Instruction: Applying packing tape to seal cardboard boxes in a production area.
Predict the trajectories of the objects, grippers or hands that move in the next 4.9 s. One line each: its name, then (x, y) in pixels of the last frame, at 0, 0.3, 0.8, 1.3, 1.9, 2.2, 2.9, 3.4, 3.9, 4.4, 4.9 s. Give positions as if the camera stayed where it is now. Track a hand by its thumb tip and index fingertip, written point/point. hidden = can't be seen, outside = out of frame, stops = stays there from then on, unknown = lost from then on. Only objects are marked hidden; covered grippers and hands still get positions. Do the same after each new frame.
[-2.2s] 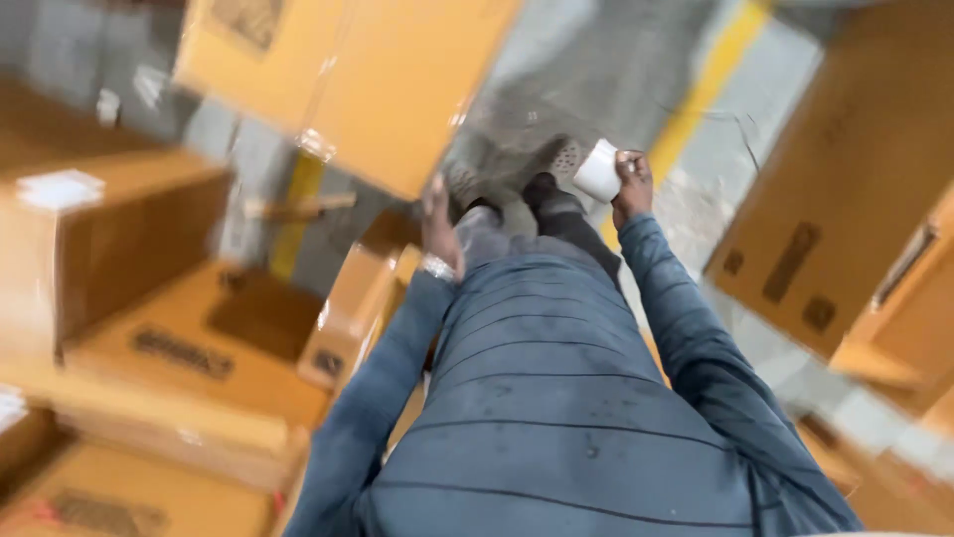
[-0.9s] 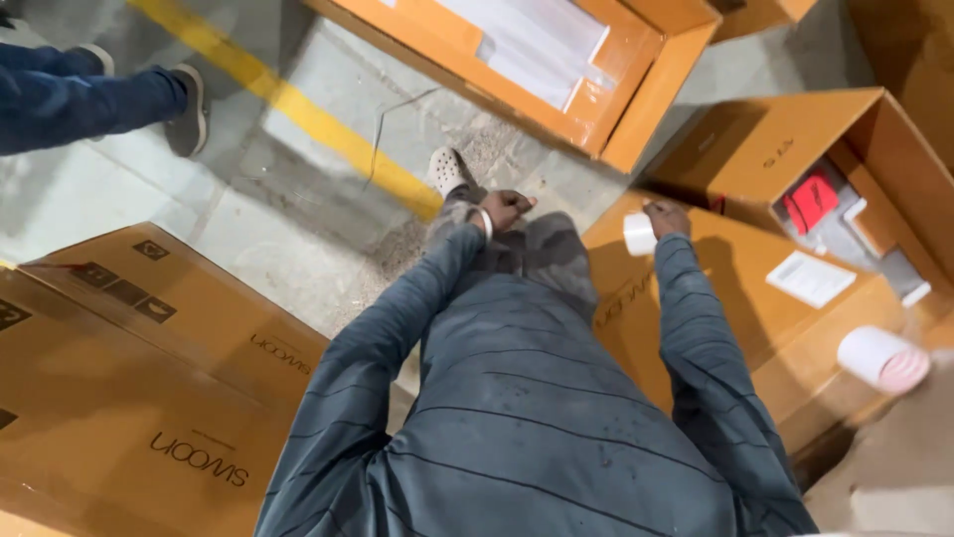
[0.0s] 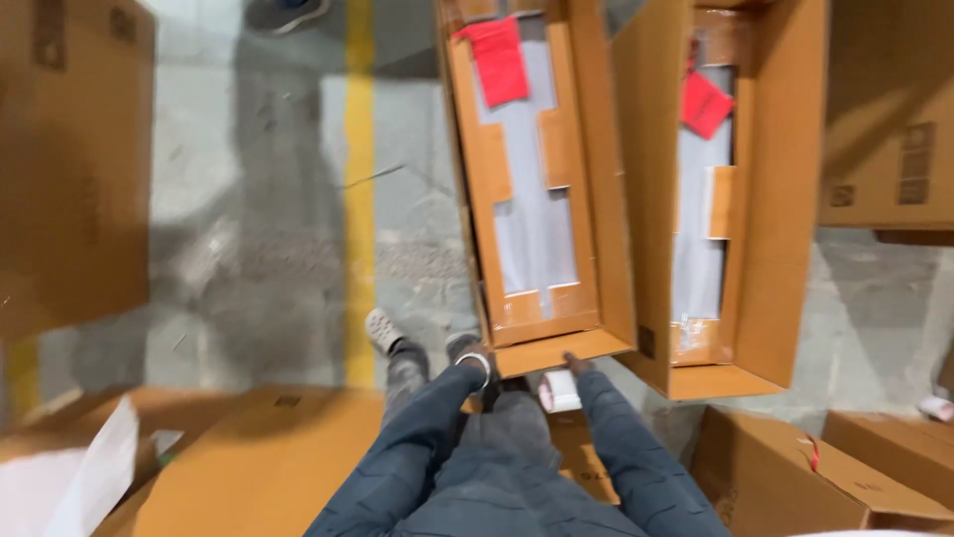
roll of clear packing tape: (559, 391) (526, 377) (359, 323) (511, 230) (530, 193) (531, 167) (466, 182) (478, 184) (463, 183) (421, 169) (416, 137)
long Swoon cardboard box with wrapped contents: (529, 172) (514, 166) (397, 136) (419, 114) (450, 108) (444, 108) (347, 151) (362, 192) (347, 162) (293, 173) (309, 165)
red pouch with ribbon: (498, 61) (496, 54) (465, 41) (430, 26) (445, 28) (434, 7) (281, 66) (307, 117) (301, 80) (243, 113) (256, 93)
left hand: (495, 350)/(487, 355) (439, 331)/(433, 330) (284, 256)/(277, 244) (299, 225)/(278, 211) (331, 154)/(328, 156) (332, 149)/(338, 149) (245, 315)/(208, 321) (318, 381)/(310, 383) (269, 358)/(262, 364) (158, 307)/(96, 317) (176, 299)/(184, 307)
right hand: (559, 347)/(571, 351) (522, 338)/(526, 346) (352, 279)/(360, 296) (502, 187)/(517, 208) (497, 150)/(526, 157) (504, 131)/(526, 135) (427, 151)/(453, 143) (448, 169)/(446, 160) (424, 153)/(439, 150) (377, 118)/(395, 117) (376, 111)/(391, 96)

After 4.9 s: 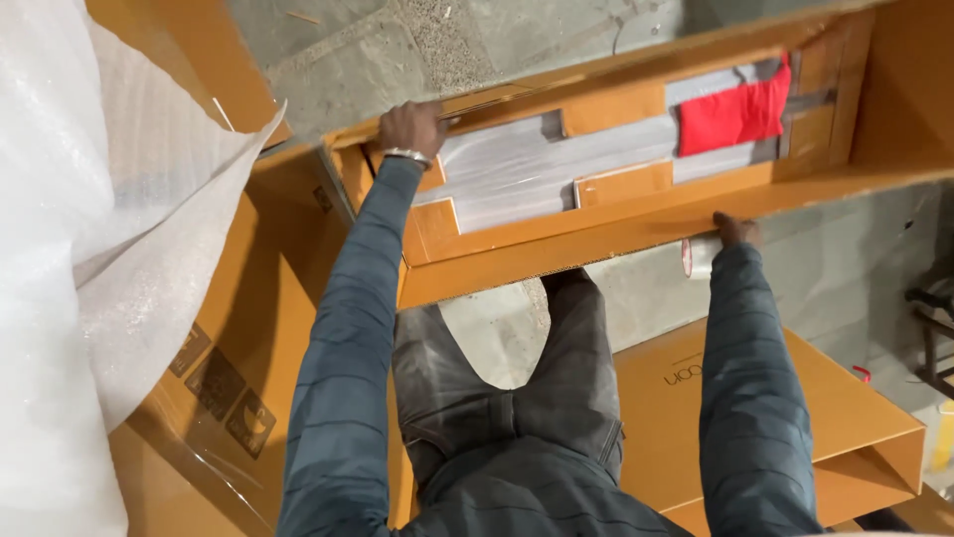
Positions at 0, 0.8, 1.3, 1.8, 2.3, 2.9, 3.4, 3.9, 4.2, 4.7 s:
roll of clear packing tape: (699, 257) (693, 244) (709, 247) (724, 288) (751, 295) (865, 154) (893, 126) (915, 119) (903, 127) (813, 153)
long Swoon cardboard box with wrapped contents: (626, 149) (600, 130) (591, 139) (625, 100) stops
red pouch with ribbon: (730, 118) (717, 71) (717, 75) (735, 57) (773, 54) (825, 51) (854, 53) (858, 52) (849, 54) (713, 84)
left hand: (449, 117)/(438, 121) (380, 242)/(367, 243) (405, 229)/(351, 223) (773, 52)/(770, 25) unknown
right hand: (716, 211)/(731, 213) (705, 200)/(716, 211) (726, 211)/(714, 225) (737, 272)/(734, 273) (759, 282)/(756, 284) (868, 150)/(863, 153) (906, 119)/(884, 125) (928, 111)/(897, 124) (912, 124)/(897, 133) (820, 129)/(812, 139)

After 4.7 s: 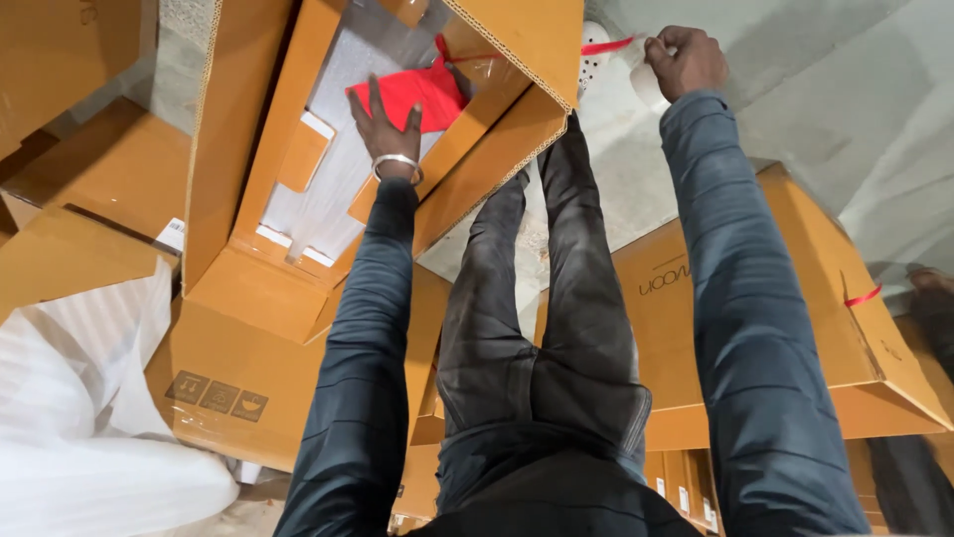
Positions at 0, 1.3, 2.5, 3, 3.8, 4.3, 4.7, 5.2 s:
roll of clear packing tape: (650, 81) (487, 40) hidden (417, 208) (429, 179) (431, 177) (420, 184) (348, 163)
long Swoon cardboard box with wrapped contents: (365, 142) (373, 168) (415, 169) (344, 200) (338, 197) (351, 181) (347, 185) (333, 196)
red pouch with ribbon: (410, 100) (393, 132) stops
left hand: (418, 103)/(364, 70) (404, 230)/(389, 221) (381, 338)/(366, 302) (327, 258)/(299, 248) (266, 192)/(230, 181) (326, 179)/(290, 164) (354, 189)/(297, 179) (352, 187)/(309, 166)
right hand: (649, 39)/(653, 49) (458, 70)/(443, 38) unknown

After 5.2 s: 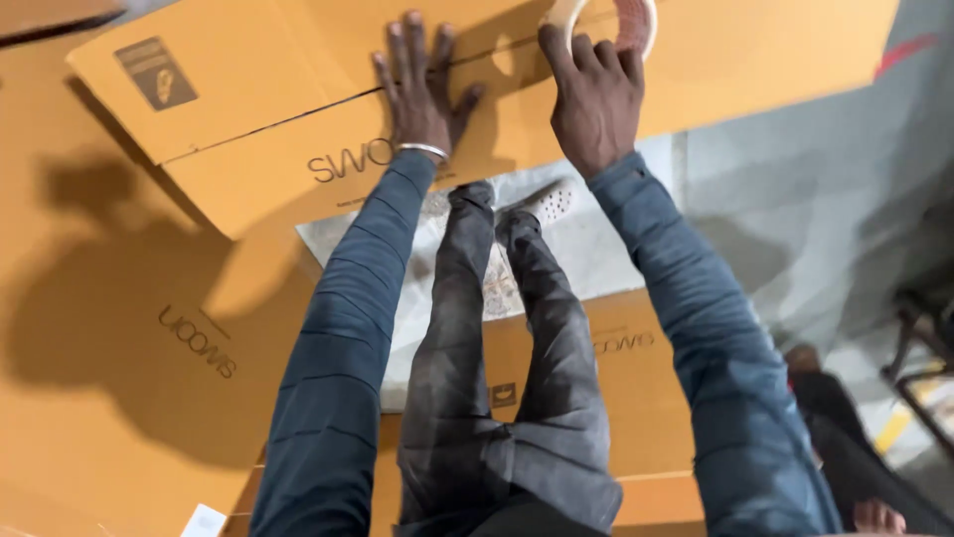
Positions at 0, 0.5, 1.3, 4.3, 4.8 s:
roll of clear packing tape: (611, 27) (483, 6) outside (554, 96) (563, 175)
left hand: (482, 76)/(437, 17) (474, 78)/(440, 17) outside (467, 53)/(462, 53) unknown
right hand: (569, 73)/(546, 28) (474, 38)/outside (484, 31)/outside (546, 103)/(584, 71) (551, 173)/(563, 168)

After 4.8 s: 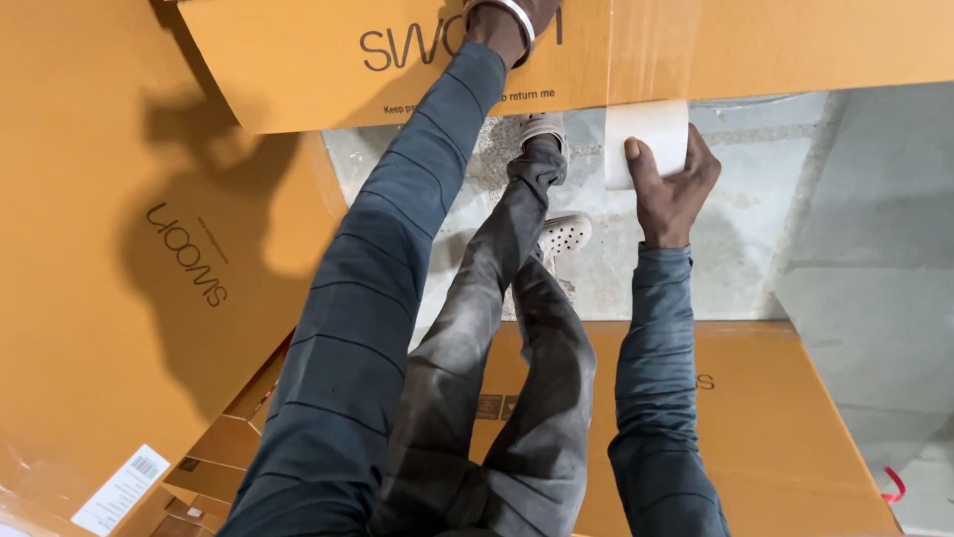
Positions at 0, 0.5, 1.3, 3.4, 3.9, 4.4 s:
roll of clear packing tape: (645, 143) (654, 134) hidden (241, 26) (376, 28) outside
right hand: (633, 137)/(647, 137) (642, 128)/(654, 119) (671, 120)/(675, 111) (234, 36)/(228, 31) (420, 48)/outside (745, 13)/outside

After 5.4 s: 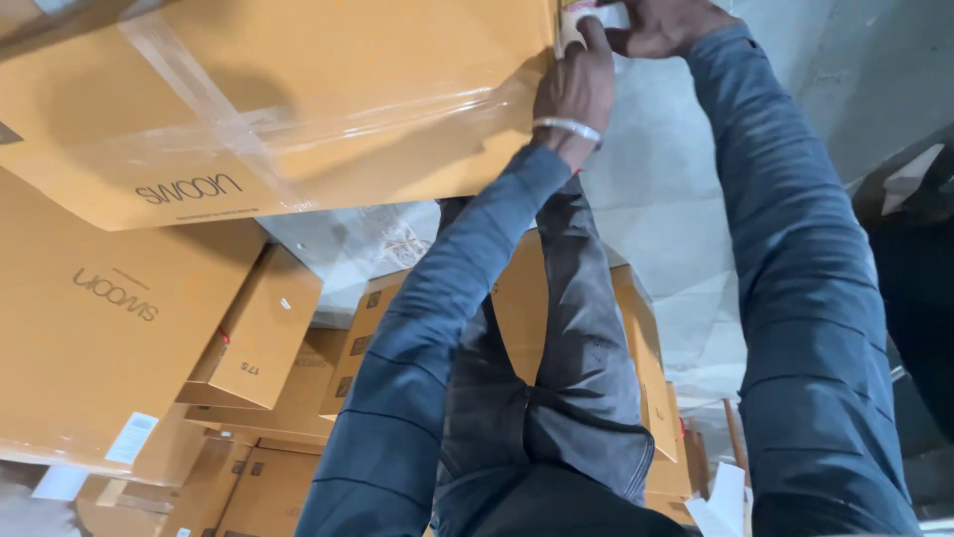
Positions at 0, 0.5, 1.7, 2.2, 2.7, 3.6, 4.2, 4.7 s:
roll of clear packing tape: (593, 27) hidden (571, 39) (597, 81) (608, 186) (654, 229) (630, 190) (625, 165)
left hand: (607, 58)/(591, 24) (590, 27)/(581, 36) outside unknown

